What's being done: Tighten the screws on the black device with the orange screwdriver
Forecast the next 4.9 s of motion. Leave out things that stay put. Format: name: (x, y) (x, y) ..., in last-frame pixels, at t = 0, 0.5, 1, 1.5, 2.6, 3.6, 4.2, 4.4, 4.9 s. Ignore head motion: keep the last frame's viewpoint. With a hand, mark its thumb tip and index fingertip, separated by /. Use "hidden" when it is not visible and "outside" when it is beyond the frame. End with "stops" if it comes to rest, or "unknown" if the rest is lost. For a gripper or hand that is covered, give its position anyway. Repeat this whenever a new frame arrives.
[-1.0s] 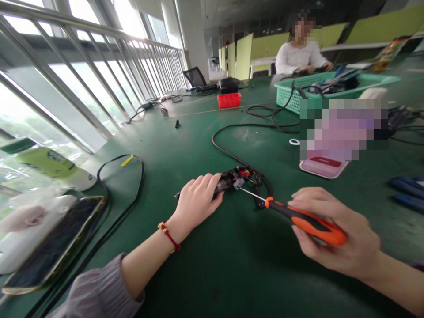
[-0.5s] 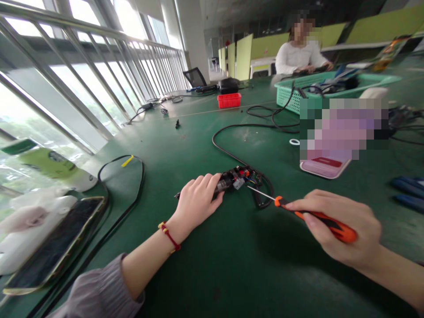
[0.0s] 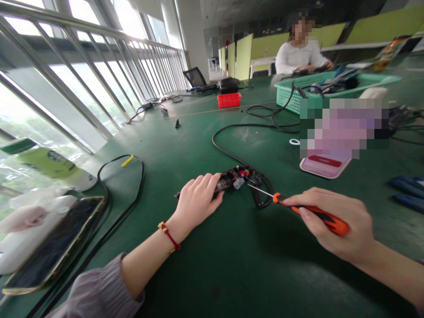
orange and black screwdriver: (300, 210) (305, 211) (300, 202) (297, 201) (300, 195) (298, 195) (298, 197) (298, 191) (298, 192)
right hand: (299, 208)/(287, 208) (304, 209)/(290, 209) (299, 209)/(298, 194) (300, 205)/(294, 192) (310, 197)/(306, 185) (316, 200)/(308, 183) (312, 198)/(306, 189) (315, 198)/(311, 182) (311, 199)/(307, 186)

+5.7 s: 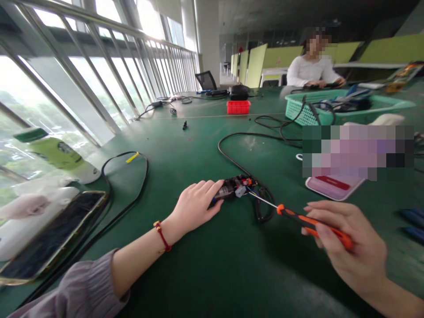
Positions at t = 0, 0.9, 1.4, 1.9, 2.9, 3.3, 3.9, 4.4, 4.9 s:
orange and black screwdriver: (303, 222) (304, 213) (304, 216) (302, 222) (304, 218) (303, 219) (303, 217) (301, 222) (303, 215)

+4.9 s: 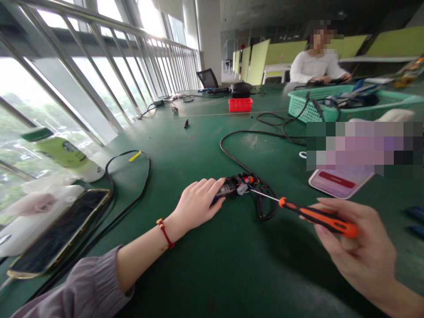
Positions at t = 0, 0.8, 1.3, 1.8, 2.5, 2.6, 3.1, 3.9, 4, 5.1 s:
orange and black screwdriver: (306, 213) (306, 213) (307, 211) (307, 210) (298, 212) (298, 206) (299, 206) (299, 208) (297, 215) (298, 207)
right hand: (316, 225)/(318, 206) (324, 223)/(312, 198) (324, 225)/(321, 206) (324, 226)/(322, 205) (312, 224)/(308, 205) (315, 222)/(315, 200) (316, 222)/(313, 202) (312, 223)/(315, 202) (309, 224)/(305, 208) (309, 222)/(313, 203)

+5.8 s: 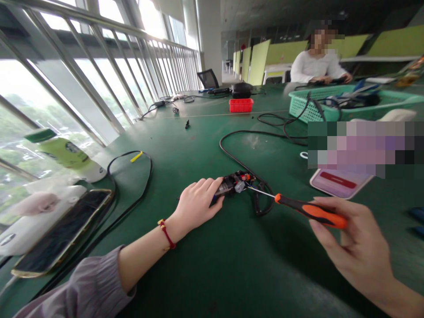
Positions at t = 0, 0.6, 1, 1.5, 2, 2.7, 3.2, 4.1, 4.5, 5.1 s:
orange and black screwdriver: (299, 207) (298, 215) (298, 215) (299, 211) (300, 206) (300, 206) (300, 206) (297, 215) (296, 208) (290, 199)
right hand: (312, 222)/(314, 203) (312, 222)/(300, 208) (315, 224)/(305, 207) (314, 222)/(310, 203) (312, 224)/(313, 202) (313, 223)/(314, 200) (312, 222)/(310, 202) (307, 219)/(300, 206) (306, 213)/(301, 199) (308, 203)/(300, 193)

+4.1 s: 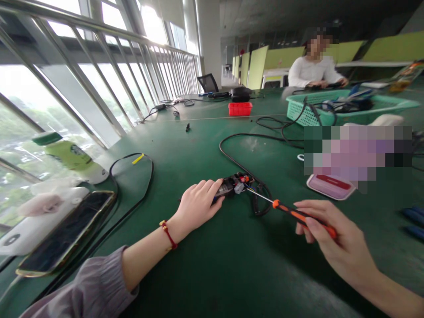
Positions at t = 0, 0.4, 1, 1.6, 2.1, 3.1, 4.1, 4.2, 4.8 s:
orange and black screwdriver: (294, 215) (293, 208) (288, 200) (289, 198) (289, 201) (285, 215) (276, 226) stops
black corded device: (222, 188) (222, 187) (220, 185) (220, 185) (220, 185) (220, 187) (144, 174) (143, 174) (220, 180)
left hand: (222, 197)/(222, 183) (222, 196)/(221, 181) (221, 194)/(219, 180) (221, 194)/(219, 180) (221, 194)/(219, 180) (221, 196)/(219, 181) (144, 180)/(144, 170) (145, 179)/(145, 169) (217, 187)/(221, 173)
right hand: (304, 218)/(297, 206) (303, 213)/(298, 199) (305, 203)/(298, 194) (302, 210)/(305, 195) (301, 213)/(301, 199) (289, 222)/(278, 207) (282, 233)/(267, 218) stops

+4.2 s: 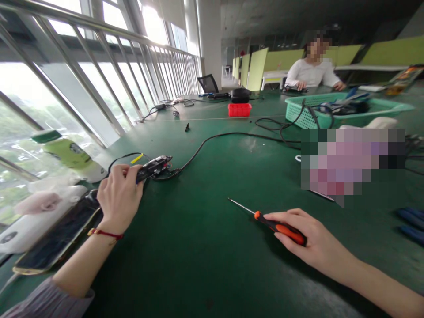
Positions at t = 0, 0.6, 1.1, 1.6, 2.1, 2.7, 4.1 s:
orange and black screwdriver: (272, 225) (273, 223) (272, 223) (272, 224) (272, 224) (283, 217) (281, 224)
black corded device: (142, 172) (219, 180) (217, 170) (215, 170) stops
left hand: (144, 178)/(144, 168) (215, 186)/(220, 173) (195, 173)/(201, 162) (164, 185)/(184, 175) (161, 191)/(172, 183) (188, 207)/(200, 199) (229, 174)/(230, 175)
right hand: (279, 233)/(264, 218) (279, 232)/(265, 217) (279, 233)/(264, 218) (278, 233)/(264, 218) (278, 234)/(264, 218) (292, 224)/(283, 213) (285, 234)/(273, 222)

